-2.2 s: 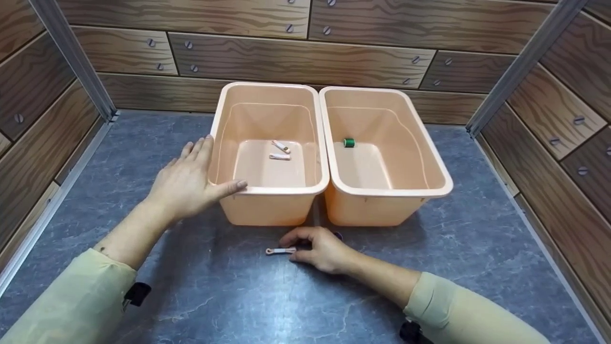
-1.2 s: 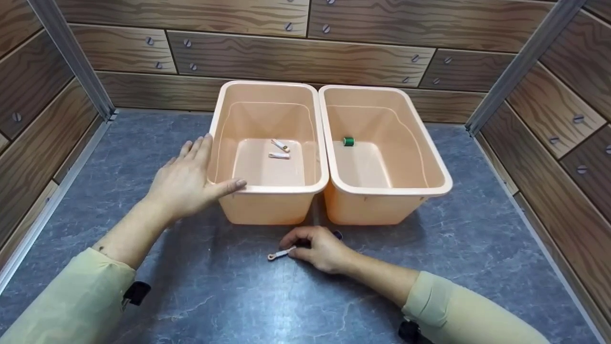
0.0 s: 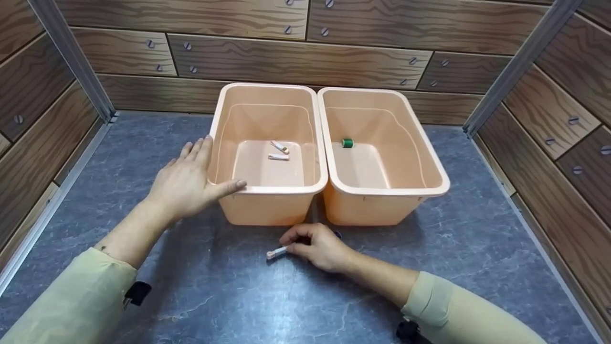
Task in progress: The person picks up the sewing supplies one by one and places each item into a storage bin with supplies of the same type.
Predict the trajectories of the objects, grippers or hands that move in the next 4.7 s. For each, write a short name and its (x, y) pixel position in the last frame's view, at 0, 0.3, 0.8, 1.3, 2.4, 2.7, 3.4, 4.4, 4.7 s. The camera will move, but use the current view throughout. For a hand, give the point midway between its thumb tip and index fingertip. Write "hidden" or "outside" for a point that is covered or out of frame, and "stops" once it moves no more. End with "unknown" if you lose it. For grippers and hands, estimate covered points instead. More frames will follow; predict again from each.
pink embroidery floss skein with paper label: (279, 251) (276, 250) (276, 249) (277, 247) (276, 244) (279, 237) (284, 215) (282, 165) (279, 152)
right hand: (293, 248) (292, 248) (291, 247) (293, 245) (294, 241) (297, 235) (305, 214) (302, 166) (299, 155)

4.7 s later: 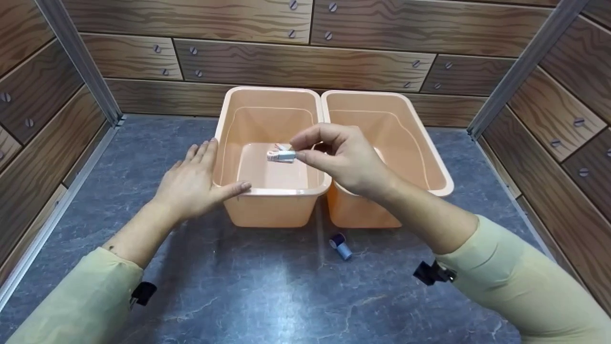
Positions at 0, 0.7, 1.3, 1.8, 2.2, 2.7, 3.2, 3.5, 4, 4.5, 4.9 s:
pink embroidery floss skein with paper label: (284, 155) (287, 131) (286, 109) (283, 93) (278, 83) (274, 69) (273, 67) (270, 69) (265, 76) (264, 82) (266, 89)
right hand: (303, 157) (308, 135) (304, 113) (301, 98) (299, 89) (292, 78) (291, 75) (288, 77) (283, 83) (283, 90) (283, 95)

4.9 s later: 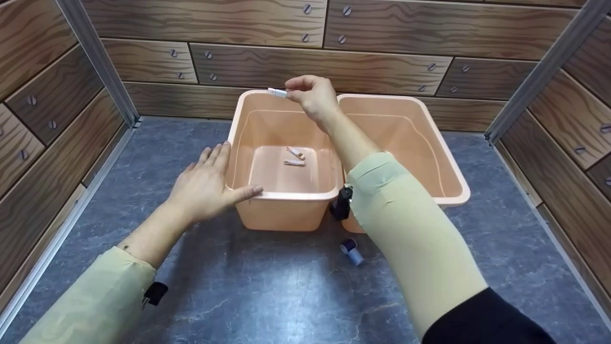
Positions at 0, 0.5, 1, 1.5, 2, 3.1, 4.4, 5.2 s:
pink embroidery floss skein with paper label: (279, 93) (288, 159) stops
right hand: (296, 99) (297, 103) (297, 97) (308, 84) (327, 76) (392, 99) (431, 161) (438, 175)

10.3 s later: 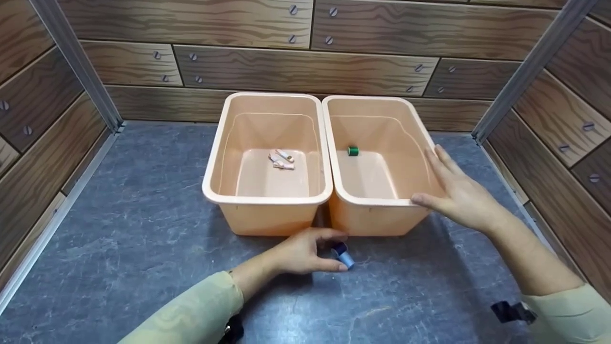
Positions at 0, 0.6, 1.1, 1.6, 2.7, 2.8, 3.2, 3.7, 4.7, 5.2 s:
dark blue thread spool: (339, 249) (339, 249) (336, 252) (335, 257) (336, 260) (336, 261) (337, 260) (338, 259) (345, 259) (347, 260)
left hand: (354, 254) (353, 251) (348, 252) (347, 254) (346, 264) (346, 265) (348, 264) (349, 262) (355, 264) (357, 265)

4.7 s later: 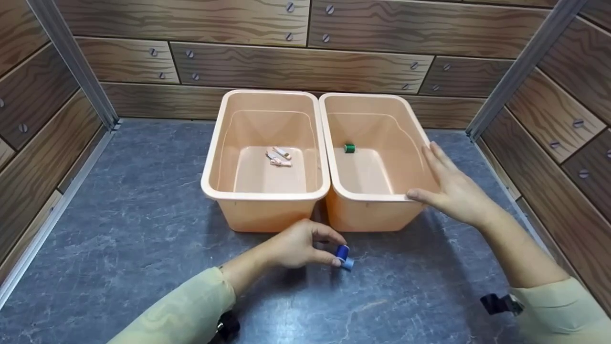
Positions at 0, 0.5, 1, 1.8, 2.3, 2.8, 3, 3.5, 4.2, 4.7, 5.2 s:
dark blue thread spool: (342, 253) (344, 254) (349, 251) (355, 243) (357, 231) (357, 208) (356, 198) (358, 173) (362, 140) (361, 120) (359, 98)
left hand: (352, 258) (354, 259) (359, 256) (365, 248) (366, 238) (366, 214) (366, 205) (368, 181) (370, 148) (371, 129) (369, 108)

